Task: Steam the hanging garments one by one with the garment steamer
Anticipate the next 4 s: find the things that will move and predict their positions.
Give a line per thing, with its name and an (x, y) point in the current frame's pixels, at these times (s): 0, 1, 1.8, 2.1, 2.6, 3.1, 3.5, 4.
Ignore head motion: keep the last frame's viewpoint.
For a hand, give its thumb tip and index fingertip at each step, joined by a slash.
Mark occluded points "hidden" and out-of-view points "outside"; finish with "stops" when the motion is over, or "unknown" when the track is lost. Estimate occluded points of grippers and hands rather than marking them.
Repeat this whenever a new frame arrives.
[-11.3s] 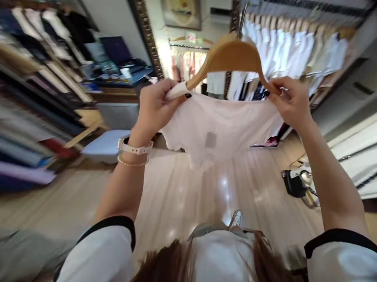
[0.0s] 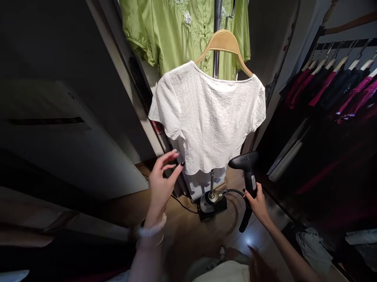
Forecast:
white short-sleeved top on wooden hanger: (210, 116) (199, 125) (212, 113) (207, 116) (201, 120) (199, 119) stops
black garment steamer head: (247, 168) (222, 128) (230, 142) (201, 123) (171, 107) (162, 107) (158, 112) (162, 122)
left hand: (183, 165)/(176, 155) (183, 189)/(181, 192) (156, 129)/(154, 128) (135, 126)/(136, 127) (105, 128)/(105, 127) (100, 128)/(101, 129) (97, 128)/(99, 129) (96, 128)/(97, 128)
right hand: (245, 188)/(249, 184) (216, 153)/(226, 146) (222, 165)/(234, 156) (204, 152)/(213, 137) (184, 141)/(191, 121) (181, 138)/(185, 119) (180, 141)/(182, 122) (177, 152)/(194, 143)

